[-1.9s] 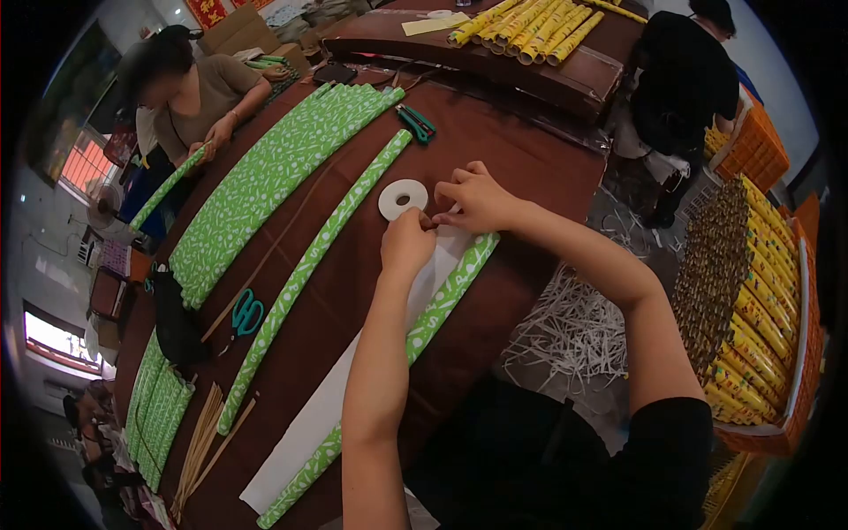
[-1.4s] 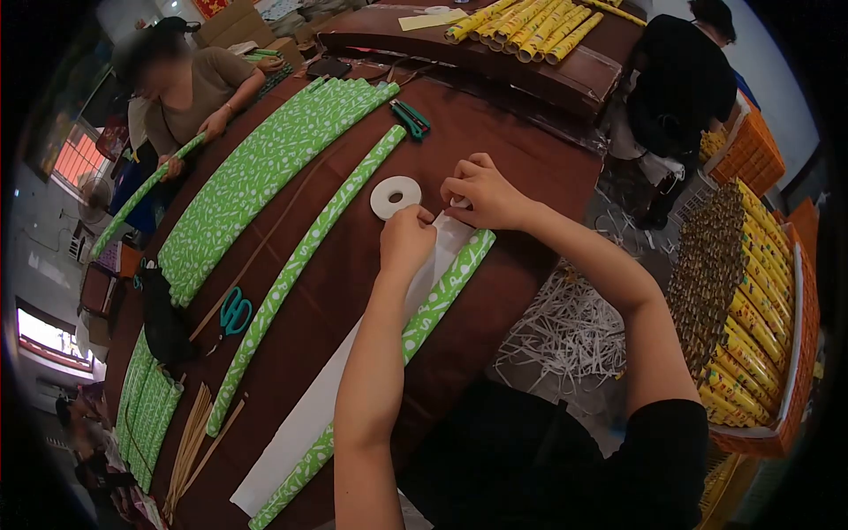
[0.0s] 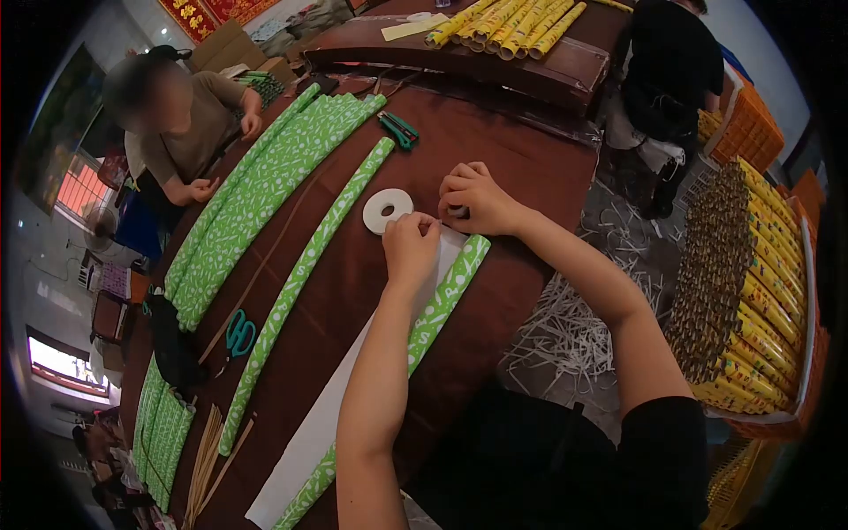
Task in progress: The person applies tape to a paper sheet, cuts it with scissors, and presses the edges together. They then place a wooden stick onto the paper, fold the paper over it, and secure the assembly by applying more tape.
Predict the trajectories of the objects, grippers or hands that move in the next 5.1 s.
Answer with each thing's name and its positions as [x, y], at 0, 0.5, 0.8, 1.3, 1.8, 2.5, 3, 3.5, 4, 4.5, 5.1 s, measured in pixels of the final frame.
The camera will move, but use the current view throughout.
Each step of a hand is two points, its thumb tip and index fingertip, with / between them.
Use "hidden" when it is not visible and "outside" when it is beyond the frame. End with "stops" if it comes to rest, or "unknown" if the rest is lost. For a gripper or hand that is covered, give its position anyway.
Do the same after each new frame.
green patterned paper roll with loose white flap: [411, 344] [409, 346] [409, 348] [411, 350] [411, 348] [343, 403] [353, 412] [357, 417] [358, 422] [343, 435] [368, 388]
small white tape roll: [457, 211] [457, 214] hidden hidden hidden hidden hidden [405, 181] stops
left hand: [436, 225]/[433, 229] [435, 222]/[434, 226] [438, 223]/[435, 226] [436, 219]/[435, 225] [435, 219]/[434, 224] [436, 220]/[434, 225] [437, 223]/[435, 226] [438, 224]/[434, 223] [433, 219]/[431, 218] [432, 194]/[439, 190] [353, 449]/[328, 434]
right hand: [451, 219]/[449, 216] [450, 224]/[448, 220] [452, 227]/[449, 221] [451, 221]/[447, 214] [450, 222]/[446, 213] [448, 219]/[445, 212] [448, 203]/[446, 195] [408, 189]/[393, 159] [398, 238]/[398, 229] [424, 363]/[394, 344] [477, 291]/[462, 269]

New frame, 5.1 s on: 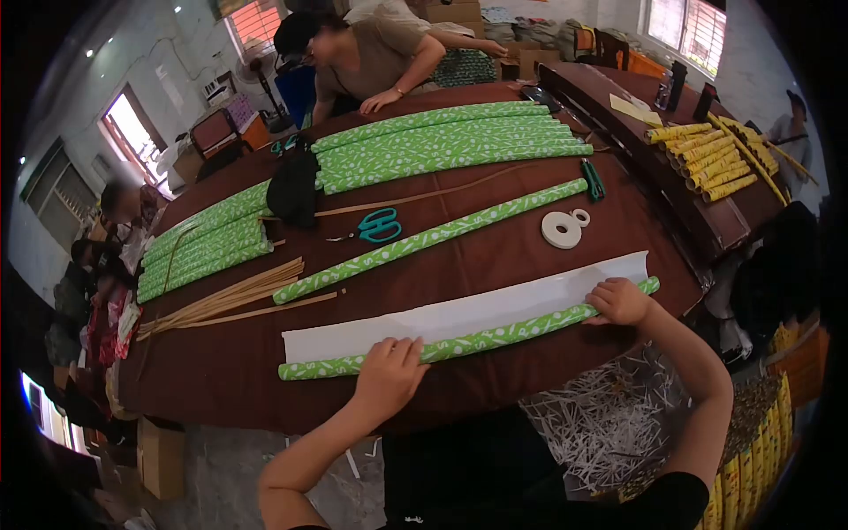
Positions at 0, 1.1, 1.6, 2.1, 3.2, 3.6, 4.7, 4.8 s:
green patterned paper roll with loose white flap: [477, 334] [487, 321] [494, 315] [492, 320] [475, 317] [471, 319] stops
left hand: [425, 371]/[422, 345] [426, 355]/[418, 330] [414, 350]/[418, 330] [320, 311]/[310, 297] [327, 322]/[311, 299] [325, 321]/[307, 299] stops
right hand: [589, 323]/[592, 301] [434, 318]/[431, 302] [352, 313]/[343, 299] [356, 310]/[346, 307] [331, 317]/[330, 314] [332, 321]/[333, 317] [330, 315]/[331, 310] [330, 311]/[332, 305]

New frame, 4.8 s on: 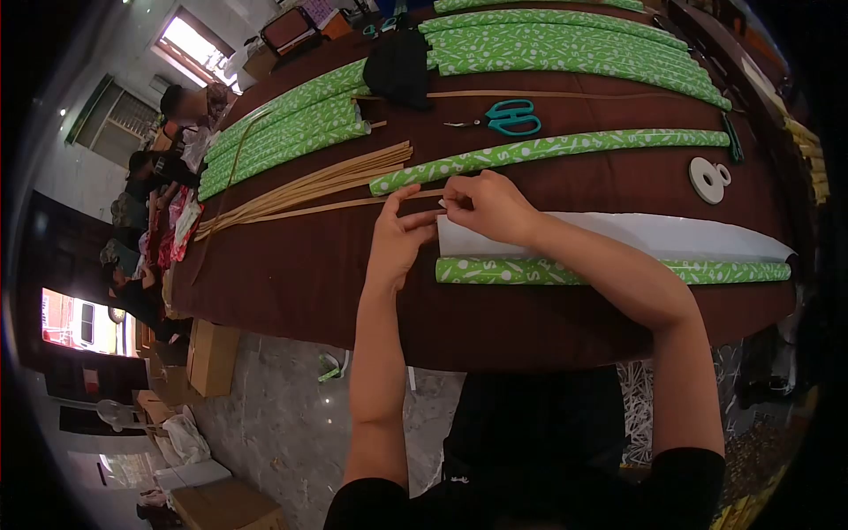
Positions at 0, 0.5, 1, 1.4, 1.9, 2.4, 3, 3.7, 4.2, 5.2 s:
green patterned paper roll with loose white flap: [628, 257] [626, 256] [627, 257] [627, 257] [626, 256] [628, 257] [628, 257] [672, 256] [685, 254] [689, 277]
white tape backing strip: [443, 205] [447, 194] [446, 195] [449, 192] [449, 191] [448, 190] [448, 190] [471, 196] [493, 180] hidden
left hand: [435, 224]/[415, 187] [433, 215]/[421, 190] [441, 215]/[426, 190] [434, 216]/[429, 195] [435, 221]/[431, 195] [435, 222]/[430, 197] [436, 219]/[433, 197] [534, 257]/[532, 248] [590, 281]/[584, 266] [596, 288]/[602, 255]
right hand: [452, 211]/[455, 204] [454, 197]/[458, 195] [455, 198]/[460, 195] [455, 195]/[460, 192] [452, 191]/[460, 193] [452, 191]/[460, 193] [451, 191]/[459, 193] [458, 176]/[465, 181] [476, 147]/[476, 156] unknown

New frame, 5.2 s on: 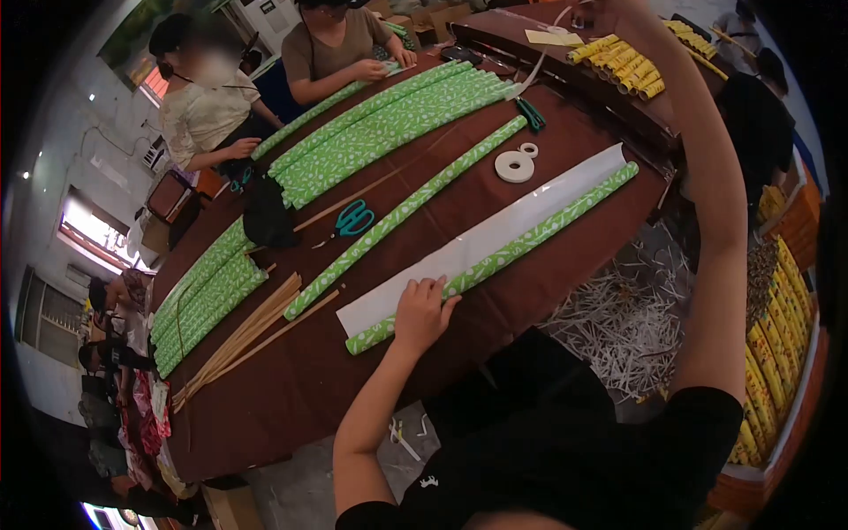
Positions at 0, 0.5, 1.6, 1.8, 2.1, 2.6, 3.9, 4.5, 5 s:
green patterned paper roll with loose white flap: [501, 252] [493, 260] [480, 280] [482, 280] [488, 278] [477, 282] [507, 266] [474, 281] [472, 281]
white tape backing strip: [538, 64] [731, 231] hidden hidden hidden hidden hidden hidden hidden
left hand: [455, 300]/[443, 278] [454, 303]/[442, 282] [434, 294]/[409, 265] [442, 262]/[429, 228] [442, 268]/[435, 231] [438, 269]/[426, 228] stops
right hand: outside [691, 135]/[685, 150] [446, 253]/[438, 247] [448, 256]/[439, 251] [448, 262]/[444, 257] [449, 265]/[445, 257] [459, 259]/[462, 255] [452, 259]/[450, 256] [452, 260]/[450, 257]

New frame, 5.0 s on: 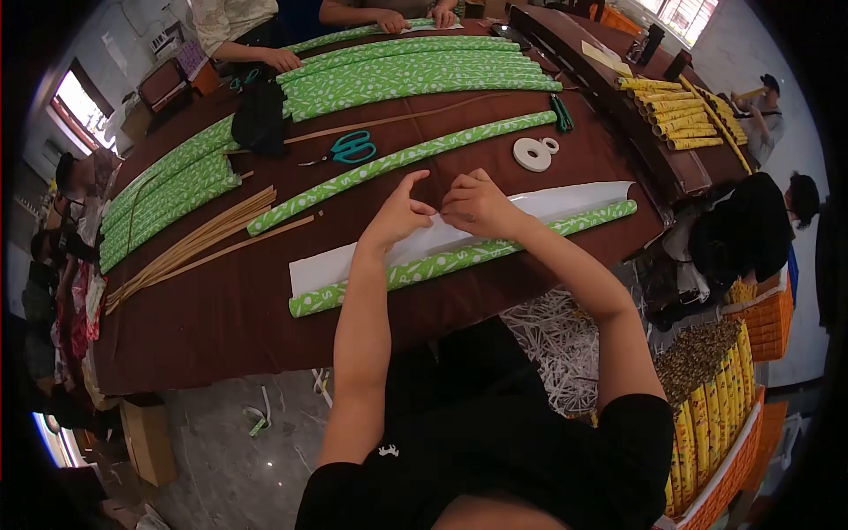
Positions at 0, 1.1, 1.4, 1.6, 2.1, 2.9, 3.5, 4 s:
green patterned paper roll with loose white flap: [466, 248] [477, 244] [482, 246] [488, 243] [493, 241] [473, 247] stops
white tape backing strip: hidden [587, 142] [640, 133] [666, 138] [755, 166] hidden hidden hidden
left hand: [431, 226]/[429, 175] [428, 226]/[440, 191] [430, 226]/[444, 211] [427, 225]/[442, 212] [429, 227]/[441, 211] [426, 226]/[438, 206] [427, 226]/[436, 195] [427, 225]/[437, 194]
right hand: [449, 221]/[449, 216] [626, 93]/[614, 95] [705, 70]/[691, 65] [734, 71]/[722, 65] unknown

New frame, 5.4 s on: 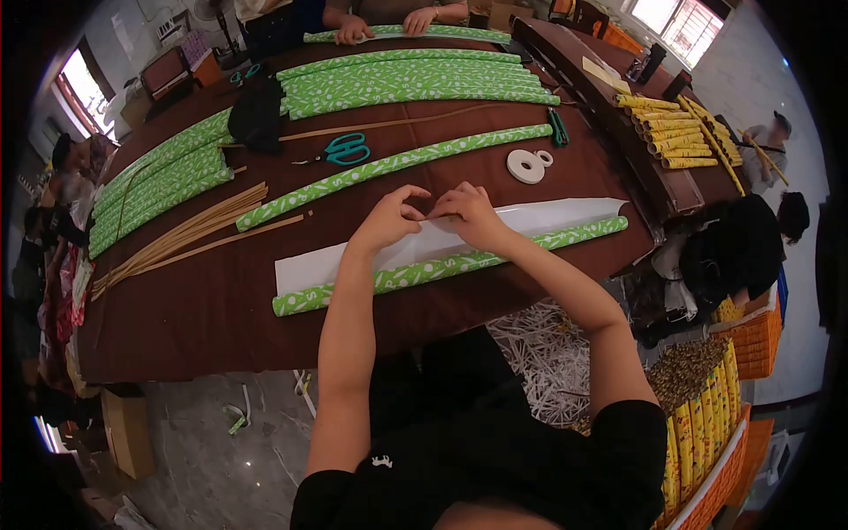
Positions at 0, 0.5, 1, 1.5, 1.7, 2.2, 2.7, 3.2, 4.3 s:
green patterned paper roll with loose white flap: [456, 258] [461, 260] [475, 256] [495, 246] [501, 244] [514, 244] [485, 242] [483, 242] [466, 251]
left hand: [418, 231]/[427, 199] [419, 232]/[431, 202] [390, 173]/[394, 157] [462, 263]/[457, 257] stops
right hand: [452, 221]/[433, 214] [465, 246]/[461, 235] [465, 245]/[464, 239] [464, 247]/[472, 249] [470, 243]/[478, 244] [621, 202]/[629, 205] [610, 198]/[614, 193] stops

